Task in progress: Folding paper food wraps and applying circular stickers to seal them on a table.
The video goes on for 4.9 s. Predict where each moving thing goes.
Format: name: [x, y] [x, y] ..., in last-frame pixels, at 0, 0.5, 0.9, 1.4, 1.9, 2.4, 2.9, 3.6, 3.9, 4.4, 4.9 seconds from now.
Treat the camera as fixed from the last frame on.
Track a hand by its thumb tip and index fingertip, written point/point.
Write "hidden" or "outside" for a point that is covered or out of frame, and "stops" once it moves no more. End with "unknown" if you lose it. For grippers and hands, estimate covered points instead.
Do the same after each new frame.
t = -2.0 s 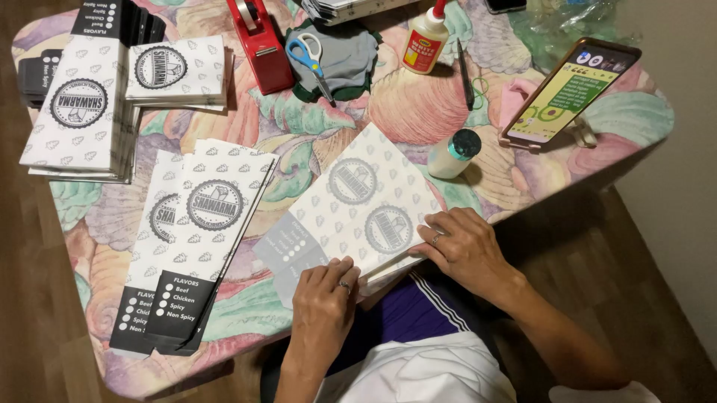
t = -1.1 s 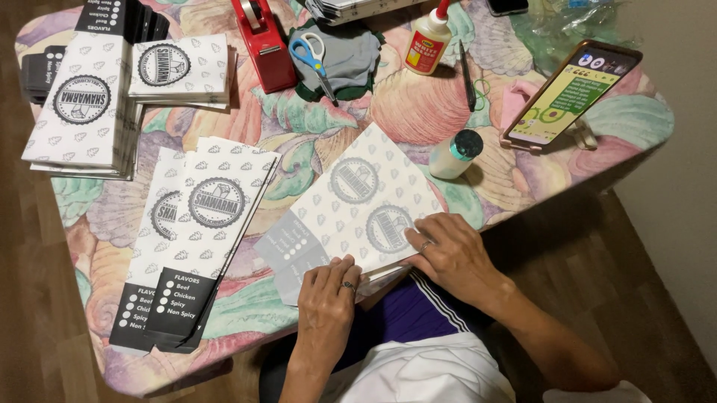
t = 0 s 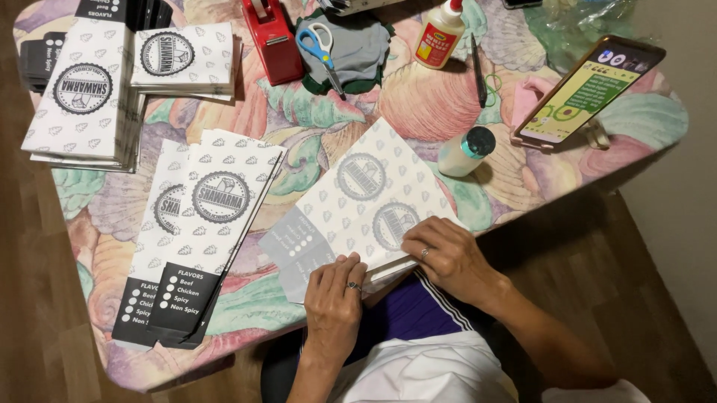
left hand: [358, 268]/[362, 265] [353, 267]/[362, 265] [355, 273]/[361, 267] [359, 270]/[360, 263] [314, 292]/[309, 288] [309, 295]/[301, 288] [295, 305]/[286, 294] [301, 304]/[301, 297] [301, 301]/[302, 295] [300, 291]/[297, 293] [302, 288]/[297, 294]
right hand: [410, 244]/[405, 248] [445, 238]/[441, 228] [404, 264]/[399, 252] [385, 271]/[381, 258] [373, 270]/[366, 265] [352, 281]/[349, 276] [354, 281]/[351, 278] [358, 283]/[353, 278] [357, 283]/[353, 277] [351, 275]/[353, 271] [351, 273]/[353, 270]

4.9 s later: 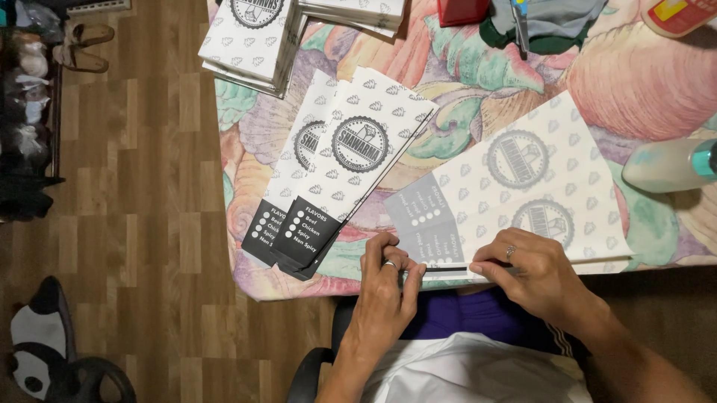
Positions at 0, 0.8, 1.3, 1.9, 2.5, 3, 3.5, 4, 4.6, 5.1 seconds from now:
left hand: [420, 265]/[412, 267] [417, 265]/[413, 269] [415, 264]/[412, 268] [442, 284]/[443, 267] [441, 307]/[465, 268] [435, 293]/[476, 264] [442, 290]/[502, 264] [446, 283]/[515, 264] [454, 283]/[518, 263] [439, 282]/[516, 262]
right hand: [474, 264]/[478, 263] [476, 263]/[484, 263] [475, 261]/[485, 261] [475, 259]/[486, 260] [510, 263]/[516, 261] [506, 255]/[516, 255] [548, 264]/[552, 261] [537, 259]/[545, 257] [561, 257]/[575, 260] [575, 252]/[596, 252]

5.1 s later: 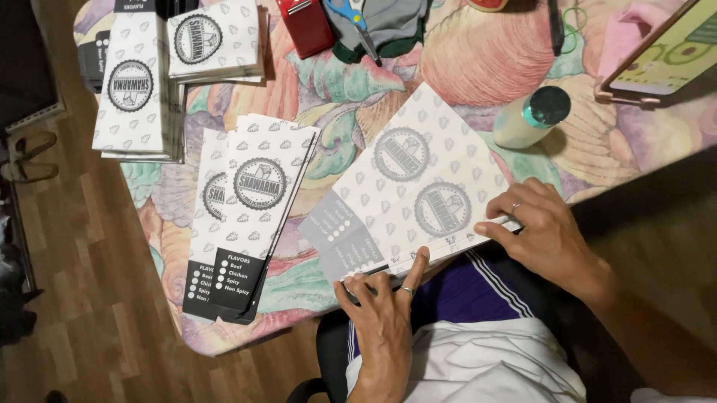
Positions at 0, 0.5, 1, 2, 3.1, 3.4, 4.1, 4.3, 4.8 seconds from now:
white printed shawarma paper wrapper: [408, 196] [407, 196] [407, 198] [406, 199] [407, 196] [407, 198] [404, 198] [403, 200] [391, 208]
frosted bottle with teal cap: [529, 119] [529, 119] [529, 119] [529, 119] [457, 256] [548, 219] [429, 259] [436, 258] [375, 282]
left hand: [371, 288]/[424, 249] [378, 289]/[424, 250] [376, 292]/[425, 251] [376, 291]/[422, 251] [389, 294]/[422, 251] [380, 291]/[422, 251] [388, 291]/[389, 265] [398, 287]/[380, 266] [401, 289]/[344, 268]
right hand: [476, 224]/[492, 219] [512, 216]/[513, 210] [502, 216]/[502, 208] [536, 193]/[538, 193] [441, 281]/[445, 233] [523, 242]/[541, 202] [416, 288]/[412, 240] [425, 285]/[417, 238] [363, 307]/[352, 265]

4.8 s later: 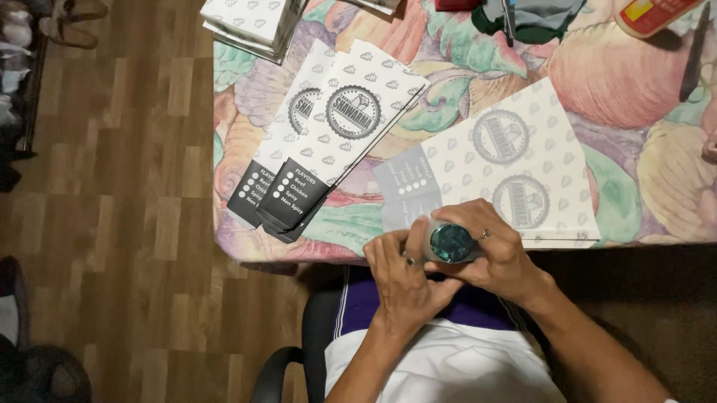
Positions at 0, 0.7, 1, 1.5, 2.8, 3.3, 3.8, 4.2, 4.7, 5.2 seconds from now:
frosted bottle with teal cap: [448, 242] [460, 248] [365, 246] [408, 244] [341, 228] stops
left hand: [462, 260]/[421, 218] [469, 250]/[439, 221] [388, 245]/[348, 221] [428, 248]/[400, 222] [419, 242]/[423, 240] [473, 268]/[455, 244] [471, 267]/[454, 246] [459, 244]/[451, 212] stops
right hand: [426, 261]/[437, 216] [481, 248]/[480, 246] [471, 239]/[472, 241] [471, 239]/[473, 240] [476, 238]/[472, 234] [478, 235]/[478, 232] [661, 187]/[662, 174] [466, 222]/[465, 218] [466, 123]/[462, 111] [465, 118]/[468, 115]

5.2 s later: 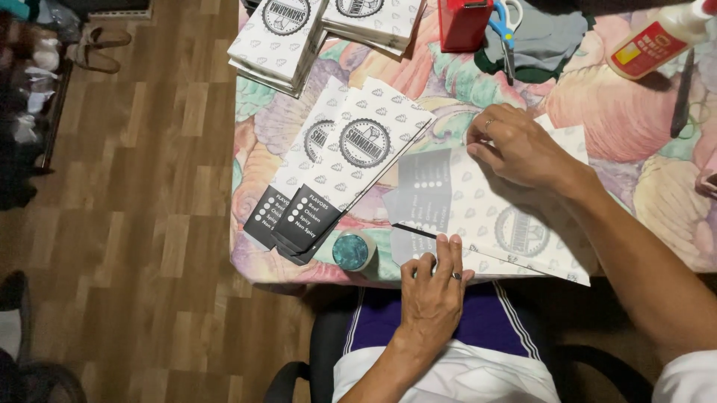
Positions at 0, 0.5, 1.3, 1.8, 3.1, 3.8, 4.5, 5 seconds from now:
white printed shawarma paper wrapper: [494, 204] [494, 224] [507, 229] [506, 228] [505, 231] [503, 233] [503, 227] [505, 224]
frosted bottle with teal cap: [354, 251] [354, 251] [354, 251] [354, 251] [354, 251] [354, 251] [354, 251] [436, 225]
left hand: [470, 267]/[456, 238] [470, 268]/[457, 239] [453, 237]/[454, 231] [446, 241]/[449, 231] [452, 236]/[458, 238] [460, 245]/[470, 236] [475, 266]/[506, 244] [477, 277]/[504, 258]
right hand: [471, 148]/[474, 145] [488, 188]/[487, 178] [465, 241]/[467, 241] [543, 271]/[537, 263] [555, 276]/[554, 264] [574, 284]/[543, 266] [495, 262]/[498, 243] [435, 253]/[419, 206]

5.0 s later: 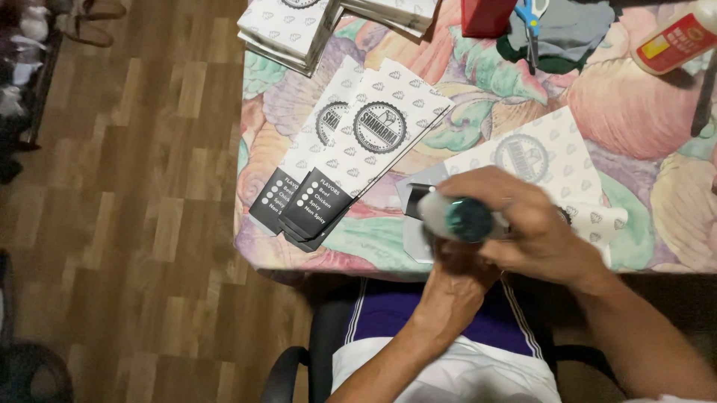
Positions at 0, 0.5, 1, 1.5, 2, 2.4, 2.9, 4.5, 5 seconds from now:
white printed shawarma paper wrapper: [518, 219] [514, 221] [515, 224] [510, 222] [515, 223] [512, 224] [520, 223] [357, 132] [362, 135]
frosted bottle with teal cap: [455, 217] [471, 185] [552, 184] [474, 180] [645, 195] [457, 176] [656, 194] [692, 201] [692, 201]
left hand: [486, 273]/[515, 255] [482, 267]/[518, 247] [477, 263]/[520, 238] [477, 263]/[517, 242] [471, 258]/[522, 238] [479, 269]/[516, 249] [479, 260]/[524, 236] [341, 156]/[324, 156] [379, 196]/[334, 145]
right hand: [456, 246]/[440, 196] [460, 214]/[459, 172] [536, 215]/[549, 170] [462, 212]/[473, 163] [608, 215]/[646, 174] [444, 211]/[448, 162] [622, 211]/[675, 174] unknown

